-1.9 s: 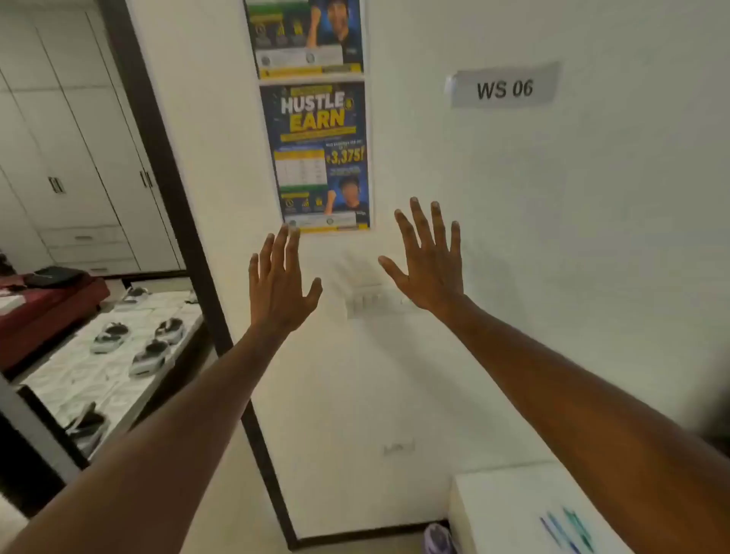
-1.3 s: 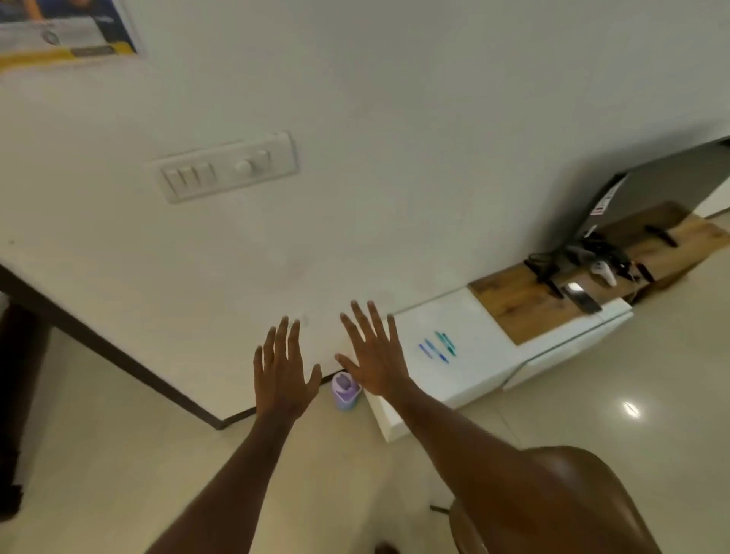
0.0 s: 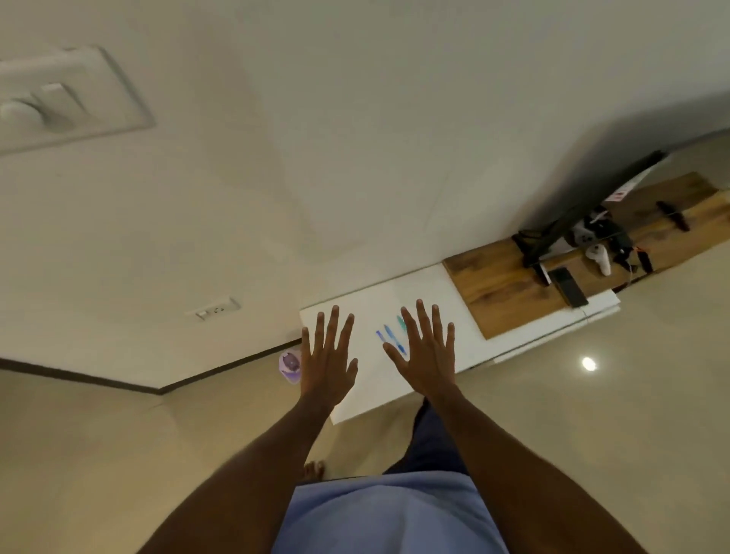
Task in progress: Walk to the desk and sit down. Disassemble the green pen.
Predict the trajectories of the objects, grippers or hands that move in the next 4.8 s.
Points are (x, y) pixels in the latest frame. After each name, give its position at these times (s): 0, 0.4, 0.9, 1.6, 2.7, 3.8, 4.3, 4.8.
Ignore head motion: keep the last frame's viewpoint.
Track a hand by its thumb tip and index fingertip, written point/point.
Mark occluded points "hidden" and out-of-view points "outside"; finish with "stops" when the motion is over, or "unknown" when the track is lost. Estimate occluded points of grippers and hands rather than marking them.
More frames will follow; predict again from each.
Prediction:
green mechanical pen: (403, 326) (403, 326) (403, 326) (403, 326) (409, 338) (399, 338) (406, 339) (404, 345)
left hand: (356, 360)/(346, 317) (401, 327)/(378, 301) (399, 349)/(371, 334) (398, 361)/(367, 344) (395, 357)/(367, 342) (402, 326)/(401, 328) (412, 330)/(411, 330) (408, 331)/(406, 332)
right hand: (387, 344)/(407, 309) (428, 316)/(432, 289) (417, 328)/(419, 311) (406, 336)/(418, 316) (403, 332)/(402, 325) (402, 335)/(405, 325) (412, 322)/(410, 321) (406, 319)/(405, 320)

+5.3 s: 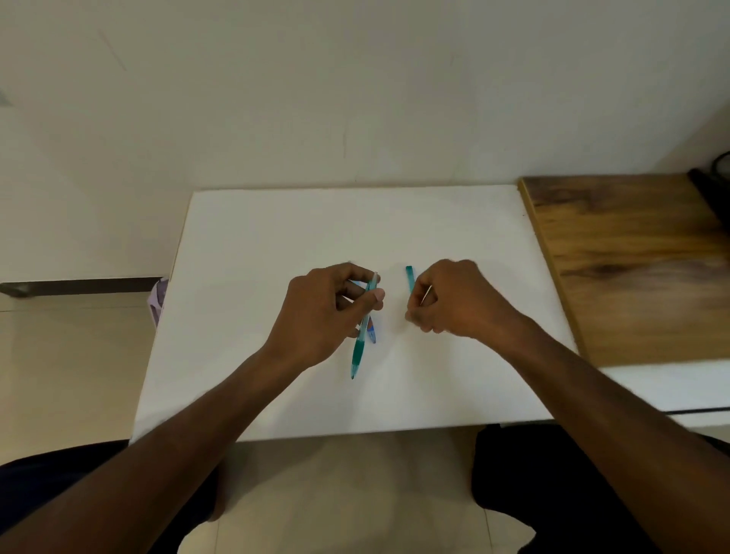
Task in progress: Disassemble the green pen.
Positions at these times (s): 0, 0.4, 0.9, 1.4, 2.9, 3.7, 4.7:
green mechanical pen: (364, 327) (369, 325) (361, 336) (365, 339) (394, 340) stops
green lead refill case: (412, 286) (412, 286) (412, 286) (412, 286) (412, 286) (401, 294) (384, 297)
small translucent green pen cap: (401, 298) (410, 334) stops
tiny grey-white eraser: (376, 276) (382, 277) (388, 288) (398, 294) (428, 333) stops
dark green refill case cap: (409, 270) (409, 270) (409, 270) (409, 270) (409, 270) (389, 273) (389, 271)
left hand: (379, 289)/(376, 282) (387, 291)/(378, 288) (394, 296)/(383, 297) (398, 296)/(392, 303) (392, 304)/(375, 300) (374, 279)/(365, 274) (389, 275)/(392, 281)
right hand: (403, 314)/(413, 310) (395, 322)/(412, 316) (390, 280)/(390, 284) (405, 288)/(401, 292) (424, 298)/(440, 301) (392, 288)/(401, 275) (395, 261)/(395, 268)

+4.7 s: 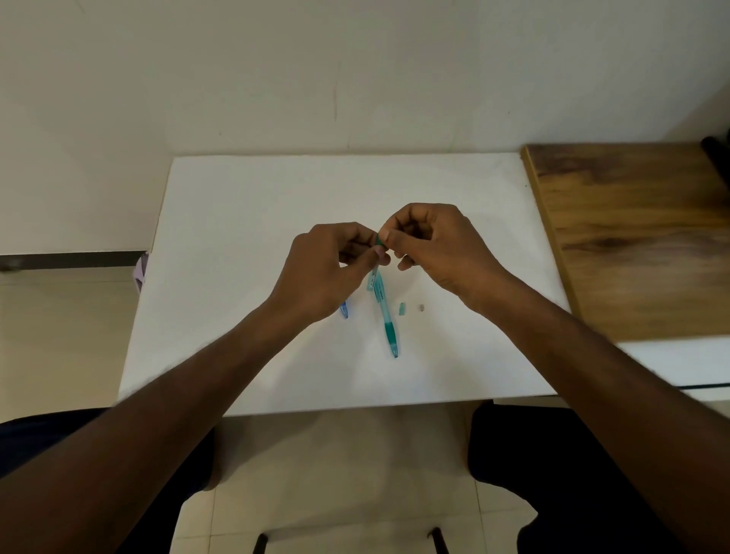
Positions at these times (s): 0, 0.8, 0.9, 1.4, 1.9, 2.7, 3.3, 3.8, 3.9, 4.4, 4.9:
green lead refill case: (374, 268) (381, 272) (382, 263) (375, 243) (374, 249) (382, 242) (398, 218) (403, 219) (404, 224) (391, 232) (373, 239)
dark green refill case cap: (380, 241) (408, 273) stops
thin pencil lead: hidden hidden hidden hidden hidden hidden (356, 222) (361, 216) (359, 213) (355, 211) (386, 259)
left hand: (380, 246)/(384, 252) (381, 257)/(379, 246) (373, 246)/(368, 240) (281, 201)/(366, 208) (282, 198)/(374, 199) (276, 188)/(372, 189) (331, 212)/(349, 225) (341, 212)/(346, 217) (334, 204)/(339, 210) (326, 188)/(329, 196) (381, 231)/(376, 232)
right hand: (387, 231)/(387, 239) (397, 256)/(412, 257) (393, 224)/(398, 241) (363, 240)/(368, 242) (363, 245)/(366, 245) (365, 243)/(373, 238) (383, 220)/(386, 213) (387, 222)/(390, 215) (388, 226)/(392, 217) (387, 227)/(383, 212) (377, 241)/(393, 231)

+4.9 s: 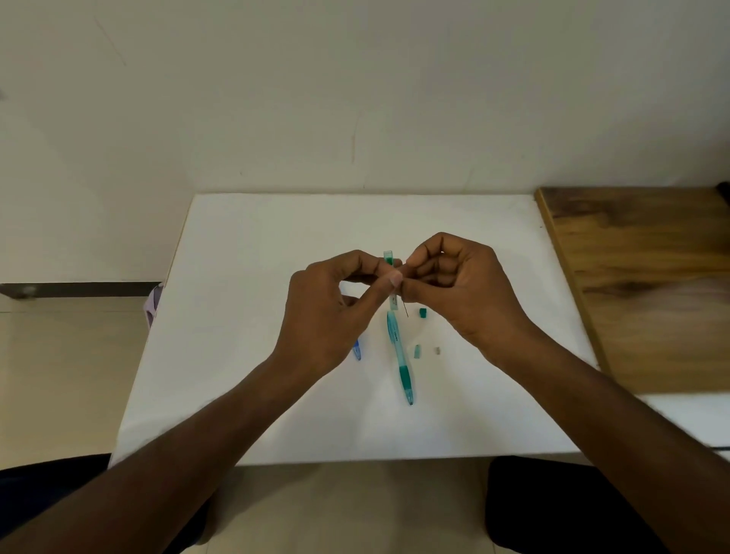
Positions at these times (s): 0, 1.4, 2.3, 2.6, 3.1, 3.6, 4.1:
green mechanical pen: (400, 356) (400, 356) (400, 356) (400, 356) (400, 356) (400, 356) (389, 342)
green lead refill case: (391, 281) (387, 290) (391, 288) (398, 312) (437, 309) (432, 328) (432, 328)
dark green refill case cap: (423, 313) hidden (399, 273) (404, 283) (437, 284) hidden hidden
thin pencil lead: (404, 302) (400, 304) (395, 309) (400, 317) (406, 310) (382, 293) hidden
left hand: (399, 272)/(394, 274) (396, 276)/(390, 285) (403, 287)/(396, 289) (405, 295)/(401, 296) (401, 278)/(393, 277) (371, 260)/(365, 268) (342, 241)/(345, 251)
right hand: (395, 283)/(410, 272) (413, 301)/(419, 301) (405, 266)/(407, 261) (409, 277)/(409, 272) (438, 276)/(439, 272) (396, 304)/(412, 305) (373, 316)/(378, 308)

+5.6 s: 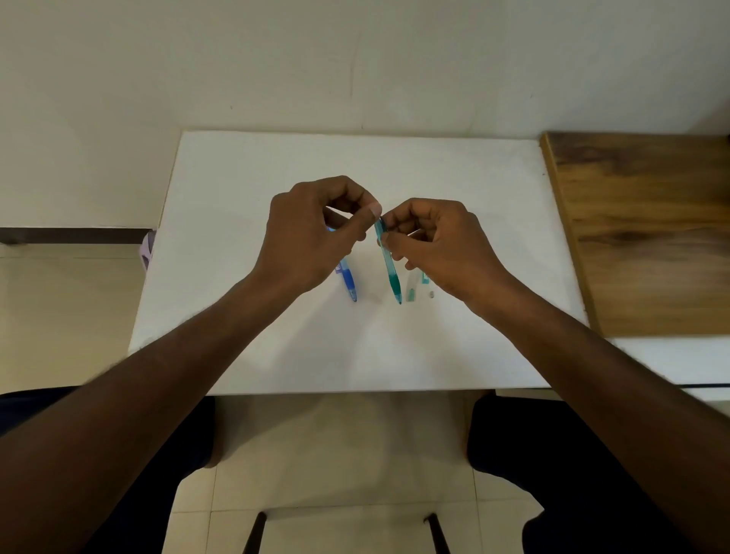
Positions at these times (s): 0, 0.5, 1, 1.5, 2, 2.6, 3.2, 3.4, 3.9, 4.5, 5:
green mechanical pen: (388, 260) (385, 239) (365, 242) (364, 251) (373, 233) (368, 226) (365, 242) (367, 237) (356, 222) (363, 229) (365, 235)
small translucent green pen cap: (412, 295) (412, 295) (412, 295) (412, 295) (412, 295) (412, 295) (412, 295) (412, 295) (410, 256) (407, 198) (401, 208)
tiny grey-white eraser: (431, 295) (431, 295) (429, 294) (418, 256) (403, 205) (400, 201) (405, 226) (403, 214) (396, 213) (387, 211) (393, 215)
left hand: (375, 203)/(372, 209) (384, 213)/(382, 203) (375, 204)/(379, 202) (383, 211)/(384, 210) (391, 218)/(395, 210) (391, 210)/(388, 202) (395, 233)/(395, 227) (392, 222)/(391, 215) (372, 201)/(378, 193) (379, 211)/(387, 207) (390, 218)/(386, 216)
right hand: (384, 231)/(385, 226) (383, 219)/(392, 215) (423, 296)/(448, 284) (418, 248)/(428, 246) (408, 207)/(411, 198) (408, 204)/(405, 199) (409, 226)/(408, 225) (408, 217)/(402, 208) (402, 297)/(418, 291) (416, 191)/(410, 193) (410, 198)/(405, 202)

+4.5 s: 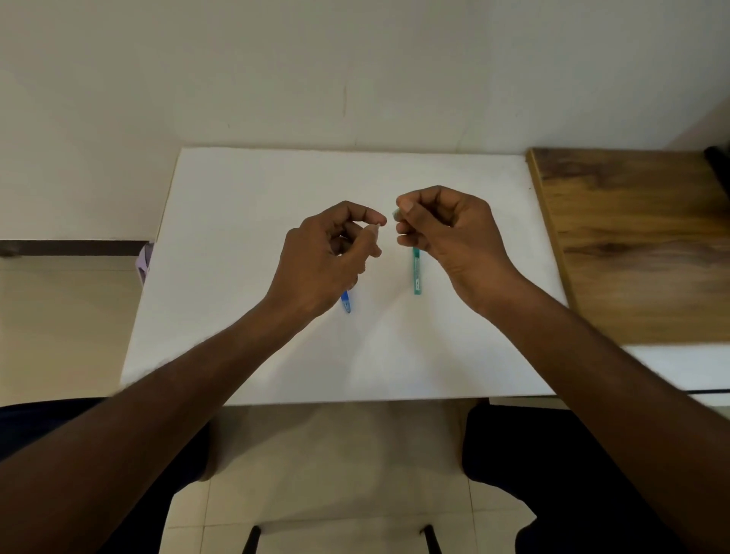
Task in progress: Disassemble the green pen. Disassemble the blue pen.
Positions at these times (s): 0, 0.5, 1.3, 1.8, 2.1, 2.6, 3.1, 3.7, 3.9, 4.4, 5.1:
green mechanical pen: (355, 243) (357, 249) (361, 251) (379, 264) (396, 272) (400, 267) (404, 262) stops
blue mechanical pen: (344, 297) (344, 297) (344, 297) (344, 297) (344, 297) (341, 266) (362, 301) (363, 286) (371, 288) (375, 302) (375, 307)
small translucent green pen cap: (397, 214) (391, 223) (382, 236) (363, 219) (386, 235) (392, 234) (398, 233) stops
small translucent blue pen cap: hidden hidden hidden hidden hidden (333, 231) (346, 237) (365, 245) (365, 244) (360, 263) (353, 285)
left hand: (370, 225)/(378, 221) (381, 232)/(377, 230) (388, 241)/(376, 230) (368, 212)/(359, 218) (336, 267)/(317, 231) (359, 305)/(332, 228) (370, 307)/(363, 247) (362, 235)/(370, 239) (365, 232)/(366, 239) (354, 284)/(347, 274) (361, 254)/(362, 255)
right hand: (406, 206)/(400, 208) (400, 212)/(395, 216) (389, 228)/(386, 228) (368, 273)/(378, 262) (377, 275)/(398, 247) (365, 272)/(376, 254) (346, 278)/(365, 253) (357, 266)/(363, 264) (357, 272)/(363, 272) (362, 280)/(370, 277) (357, 279)/(368, 277)

